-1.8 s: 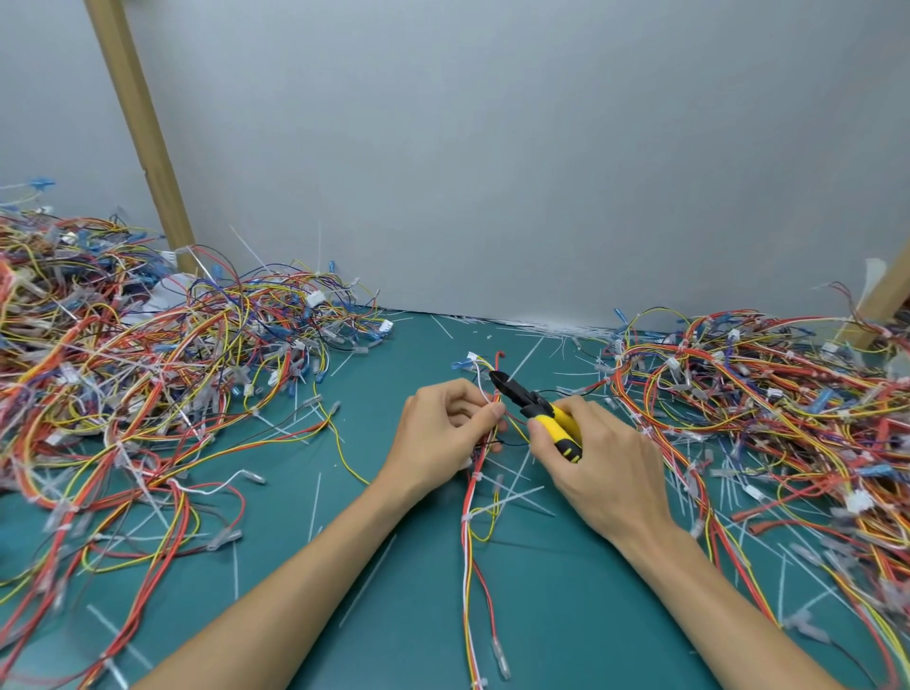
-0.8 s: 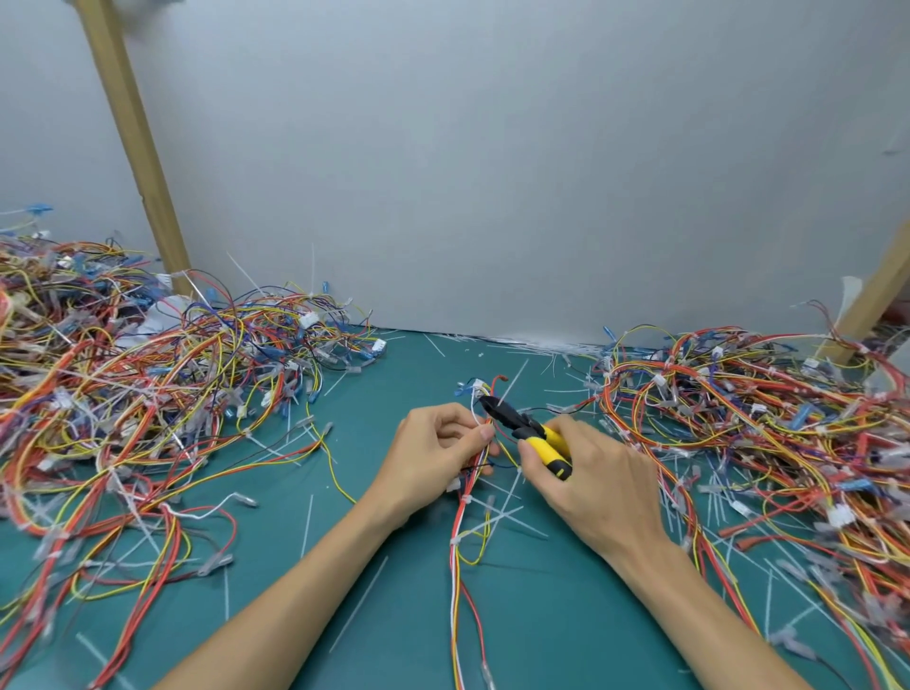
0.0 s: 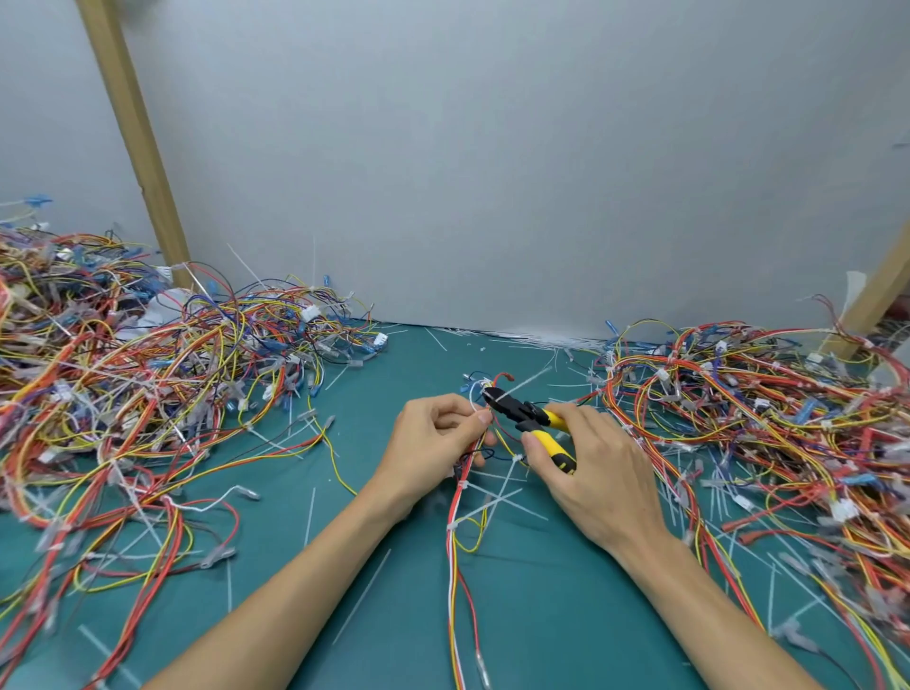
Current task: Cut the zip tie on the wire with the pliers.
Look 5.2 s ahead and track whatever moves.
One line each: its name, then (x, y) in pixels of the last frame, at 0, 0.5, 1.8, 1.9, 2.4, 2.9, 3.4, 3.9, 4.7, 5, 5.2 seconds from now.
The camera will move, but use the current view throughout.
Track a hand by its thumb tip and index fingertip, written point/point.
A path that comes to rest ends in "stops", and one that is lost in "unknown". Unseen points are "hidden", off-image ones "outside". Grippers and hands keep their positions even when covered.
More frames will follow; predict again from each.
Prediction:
yellow-handled cutting pliers: (537, 425) (539, 429) (538, 433) (540, 432) (604, 411) (642, 405) (634, 404) (634, 404) (632, 404) (620, 403) (617, 409)
red, yellow and white wire harness: (452, 521) (437, 514) (435, 519) (436, 516) (442, 519) (456, 524) (453, 538) (451, 538) (460, 538) stops
left hand: (488, 412)/(489, 427) (484, 408)/(489, 429) (482, 415)/(492, 437) (482, 413)/(492, 437) (474, 403)/(488, 421) (473, 440)/(473, 415) (488, 453)/(496, 428) (498, 453)/(498, 422) (498, 433)/(487, 465) (492, 427)/(499, 448) (482, 424)/(486, 434)
right hand: (529, 436)/(539, 419) (532, 440)/(548, 441) (533, 435)/(572, 474) (533, 435)/(569, 472) (614, 391)/(574, 425) (628, 406)/(602, 402) (620, 409)/(595, 405) (620, 412)/(597, 407) (608, 415)/(594, 408) (615, 413)/(586, 413) (627, 415)/(582, 420)

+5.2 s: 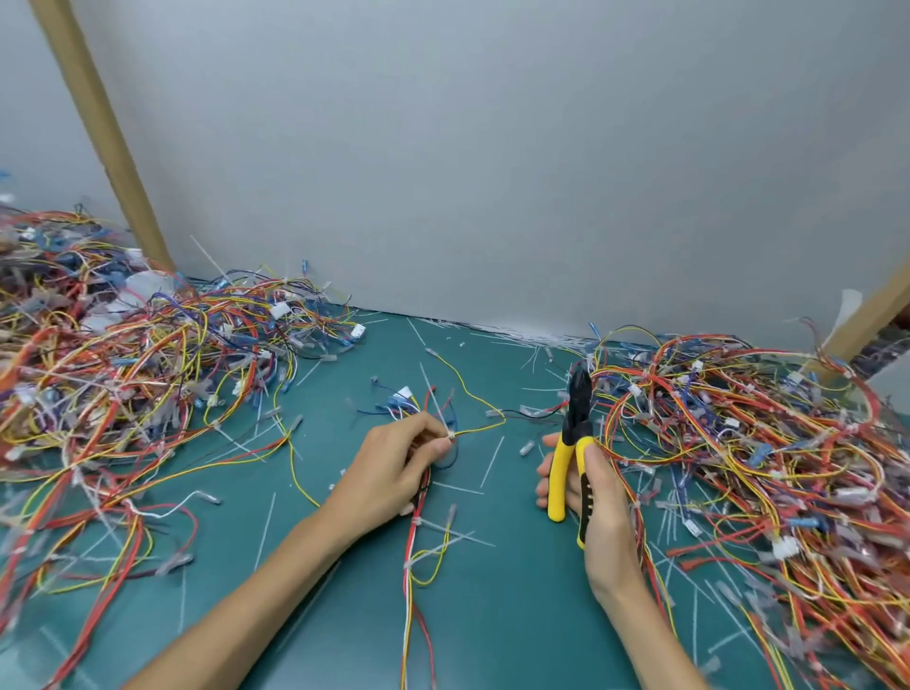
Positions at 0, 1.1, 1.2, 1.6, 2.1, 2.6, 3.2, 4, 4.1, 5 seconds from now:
yellow-handled cutting pliers: (574, 440) (553, 446) (540, 450) (519, 469) (510, 474) (507, 476) (504, 478) (505, 475) (504, 475) (500, 482)
left hand: (443, 439)/(446, 450) (446, 442)/(445, 446) (447, 441)/(446, 444) (449, 451)/(449, 452) (443, 450)/(444, 451) (446, 456)/(446, 456) (445, 450)/(442, 450) (446, 451)/(442, 454) (447, 452)/(440, 457) (433, 449)/(422, 454)
right hand: (582, 448)/(539, 445) (524, 460)/(534, 436) (510, 470)/(541, 435) (508, 494)/(533, 453) (504, 500)/(522, 461) (499, 497)/(517, 458) (495, 494)/(514, 472) (493, 494)/(518, 477) (491, 495)/(519, 475) (486, 503)/(521, 494)

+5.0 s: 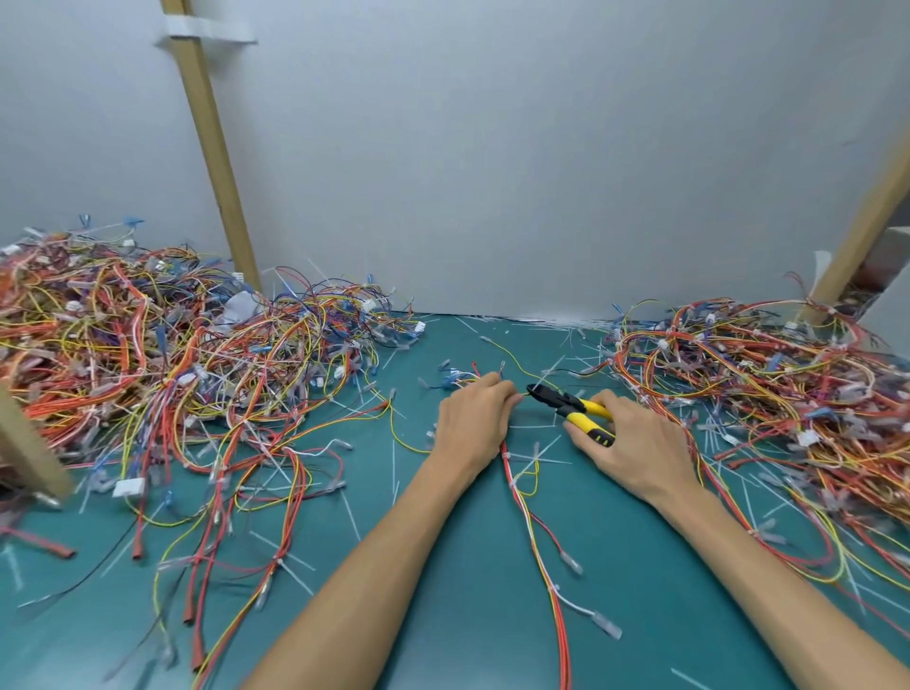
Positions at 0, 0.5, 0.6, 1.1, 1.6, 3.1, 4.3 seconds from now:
left hand: (518, 389)/(507, 399) (521, 389)/(511, 397) (521, 389)/(512, 396) (521, 392)/(512, 399) (521, 392)/(511, 399) (524, 395)/(516, 400) (525, 405)/(527, 416)
right hand: (566, 426)/(592, 418) (568, 427)/(605, 430) (569, 426)/(606, 430) (568, 427)/(601, 427) (569, 427)/(601, 427) (577, 430)/(608, 434) (581, 437)/(591, 408)

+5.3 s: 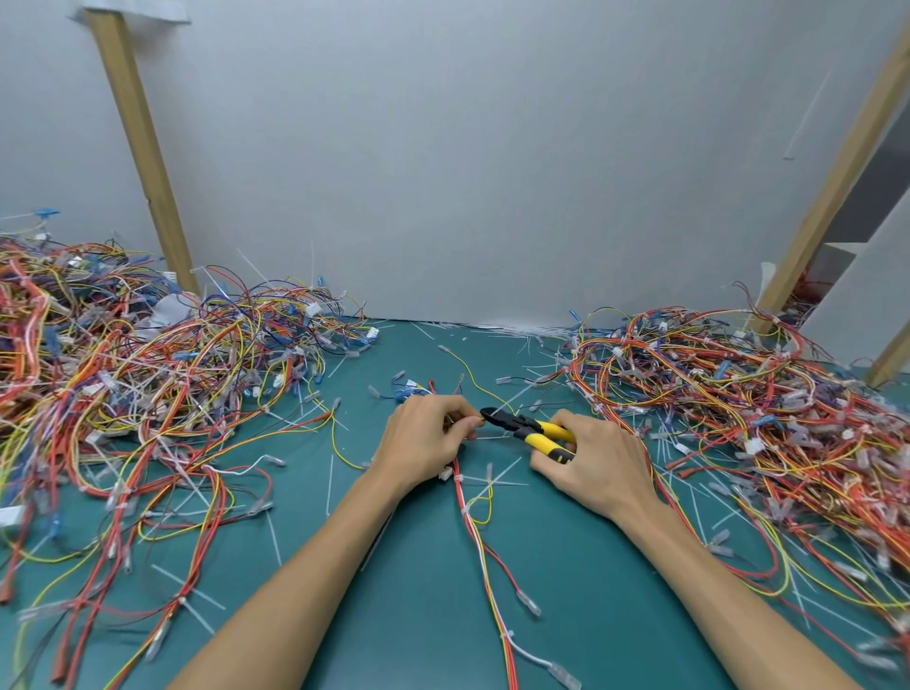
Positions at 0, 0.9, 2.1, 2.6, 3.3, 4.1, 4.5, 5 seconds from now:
yellow-handled cutting pliers: (532, 432) (532, 429) (532, 430) (531, 430) (551, 415) (548, 419) (592, 395) (597, 388)
red, yellow and white wire harness: (464, 509) (459, 501) (459, 502) (460, 502) (457, 493) (458, 503) (489, 427) (492, 445)
left hand: (473, 417)/(476, 426) (472, 408)/(464, 417) (473, 408)/(463, 418) (475, 408)/(463, 420) (468, 371)/(465, 363) (479, 463)/(439, 485) (495, 381)/(494, 383) (484, 405)/(479, 404)
right hand: (533, 452)/(553, 442) (534, 448)/(561, 444) (534, 451)/(559, 445) (536, 450)/(560, 448) (544, 430)/(570, 431) (543, 432)/(566, 430) (579, 400)/(599, 418) (583, 393)/(602, 414)

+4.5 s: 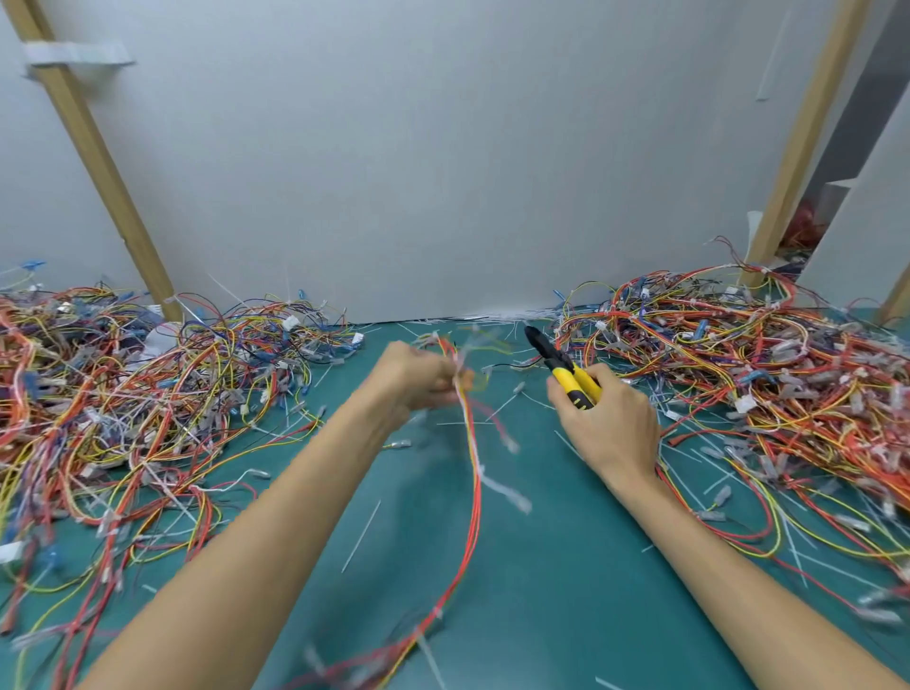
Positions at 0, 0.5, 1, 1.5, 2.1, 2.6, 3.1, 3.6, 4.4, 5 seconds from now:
yellow-handled cutting pliers: (566, 371) (571, 363) (557, 368) (556, 369) (538, 378) (556, 364) (549, 361) (531, 369) (510, 397) (502, 403)
red, yellow and white wire harness: (466, 415) (474, 434) (449, 450) (442, 458) (435, 445) (473, 437) (466, 434) (450, 436) (439, 444) (439, 457)
left hand: (464, 370)/(465, 371) (461, 395)/(454, 395) (459, 387)/(444, 406) (461, 395)/(463, 424) (452, 393)/(462, 405) (462, 390)/(482, 395) (455, 386)/(464, 393) (450, 386)/(463, 388) (450, 389)/(462, 398) (460, 402)/(442, 430)
right hand: (552, 378)/(577, 394) (556, 370)/(580, 389) (544, 377)/(568, 386) (541, 377)/(563, 386) (525, 389)/(554, 408) (541, 374)/(556, 371) (526, 405)/(558, 365) (523, 402)/(535, 369) (515, 428)/(521, 386) (504, 435)/(510, 390)

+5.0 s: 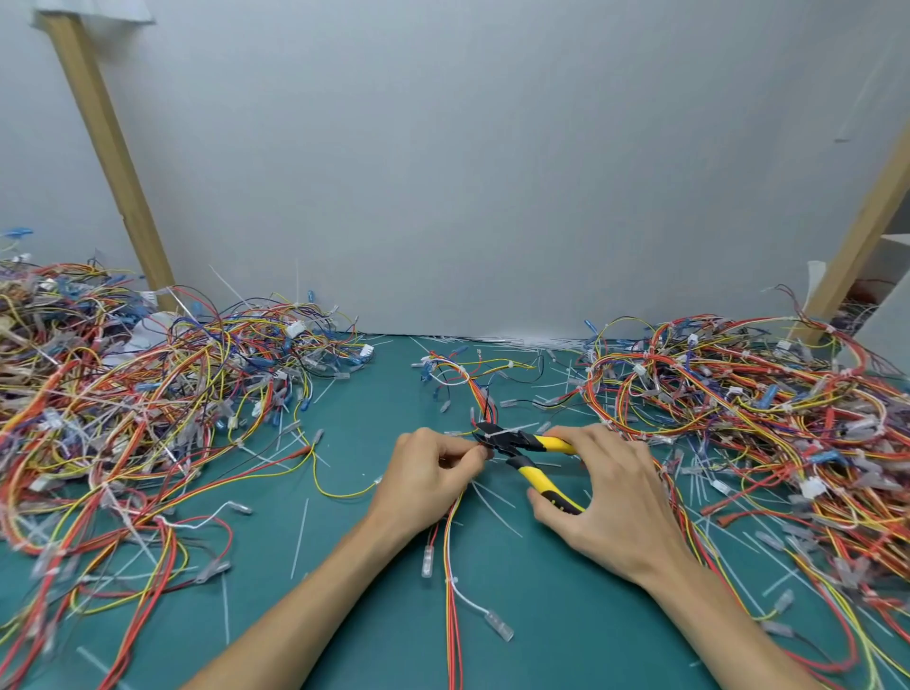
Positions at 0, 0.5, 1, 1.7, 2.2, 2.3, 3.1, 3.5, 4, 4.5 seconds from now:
left hand: (481, 448)/(458, 482) (482, 447)/(478, 487) (483, 449)/(465, 488) (482, 447)/(470, 479) (483, 447)/(454, 478) (483, 447)/(456, 479) (487, 425)/(496, 444) (485, 441)/(486, 458) (484, 444)/(480, 464) (486, 446)/(483, 466)
right hand: (531, 495)/(541, 441) (534, 498)/(541, 447) (534, 499)/(541, 451) (535, 489)/(544, 456) (534, 489)/(545, 456) (534, 489)/(544, 454) (533, 469)/(533, 440) (530, 474)/(539, 429) (530, 477)/(542, 453) (530, 476)/(546, 466)

